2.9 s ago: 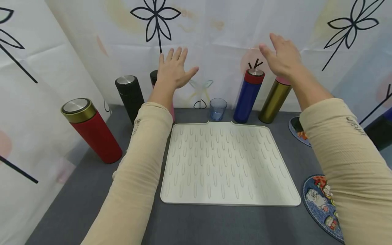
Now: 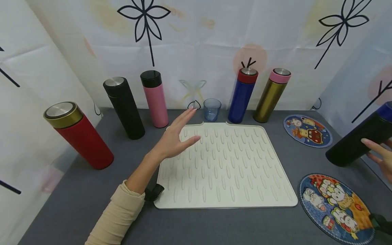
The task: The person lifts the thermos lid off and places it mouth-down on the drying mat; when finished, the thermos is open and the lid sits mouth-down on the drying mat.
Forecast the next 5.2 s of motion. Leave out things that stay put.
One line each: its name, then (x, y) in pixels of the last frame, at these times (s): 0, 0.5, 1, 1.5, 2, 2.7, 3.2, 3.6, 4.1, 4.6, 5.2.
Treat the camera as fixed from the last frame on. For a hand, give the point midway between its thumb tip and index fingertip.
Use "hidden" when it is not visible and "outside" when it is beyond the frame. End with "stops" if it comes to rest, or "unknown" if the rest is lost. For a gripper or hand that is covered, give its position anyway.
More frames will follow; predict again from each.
black thermos body: (356, 142) (354, 140) (352, 141) (335, 137) (299, 141) (260, 144) (245, 149) (245, 149) (244, 149) (242, 148) (243, 155)
blue thermos lid with black top: (386, 112) (384, 112) (377, 111) (349, 109) (292, 115) (233, 135) (219, 144) (219, 144) (217, 144) (216, 141) (216, 149)

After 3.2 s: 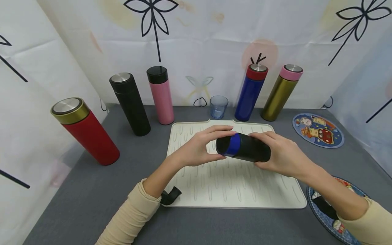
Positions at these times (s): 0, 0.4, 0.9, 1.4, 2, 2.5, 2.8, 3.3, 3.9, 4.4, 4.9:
black thermos body: (255, 149) (255, 149) (253, 150) (252, 149) (252, 155) (251, 155) (249, 155) (251, 156) (251, 155) (251, 154) (253, 158)
left hand: (229, 147) (228, 148) (227, 147) (227, 141) (224, 151) (223, 150) (223, 144) (223, 148) (223, 143) (222, 143) (222, 147)
right hand: (253, 151) (252, 151) (251, 151) (250, 151) (250, 156) (248, 156) stops

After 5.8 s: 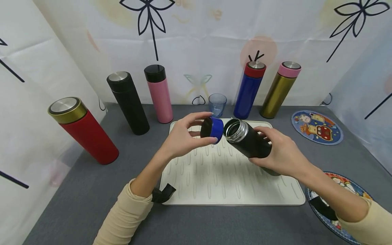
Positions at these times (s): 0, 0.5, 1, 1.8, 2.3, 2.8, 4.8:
black thermos body: (252, 144) (272, 140) (296, 131) (315, 129) (333, 128) (353, 130) (365, 141)
blue thermos lid with black top: (212, 129) (202, 129) (191, 130) (188, 131) stops
left hand: (212, 127) (204, 128) (195, 130) (190, 130) stops
right hand: (253, 146) (273, 136) (300, 125) (321, 123) (339, 124) (366, 127) (388, 115)

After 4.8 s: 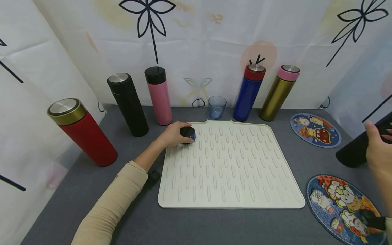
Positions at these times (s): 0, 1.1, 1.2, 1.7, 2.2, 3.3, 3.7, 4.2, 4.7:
gold thermos body: (276, 99) (276, 99) (276, 99) (276, 99) (277, 99) (278, 100) (287, 98) (288, 102) (276, 120)
pink thermos lid with steel top: (288, 73) (288, 73) (288, 73) (289, 73) (289, 73) (291, 75) (303, 70) (299, 73) (272, 93)
right hand: (386, 119) (298, 92) (293, 90) (286, 86) (282, 90) (283, 89) (292, 86) (292, 90) (277, 110)

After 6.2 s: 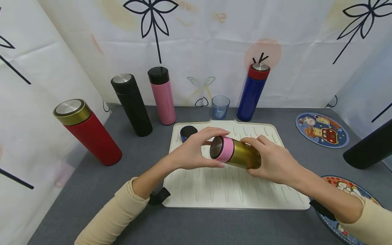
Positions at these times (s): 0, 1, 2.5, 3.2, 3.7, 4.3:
gold thermos body: (246, 156) (247, 158) (250, 154) (252, 160) (254, 155) (255, 160)
right hand: (244, 157) (245, 161) (247, 156) (252, 162) (255, 158) (255, 162)

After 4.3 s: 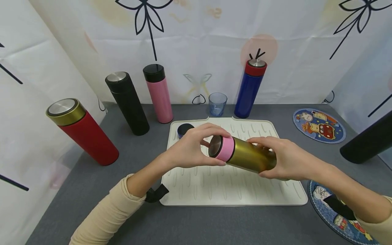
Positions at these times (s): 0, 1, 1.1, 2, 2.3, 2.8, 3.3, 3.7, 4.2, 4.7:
gold thermos body: (252, 157) (258, 163) (258, 163) (259, 164) (258, 167) (257, 164) (259, 167) (259, 167) (258, 169) (258, 171)
right hand: (252, 159) (253, 163) (253, 163) (253, 163) (252, 167) (253, 165) (254, 166) (253, 167) (252, 168) (252, 171)

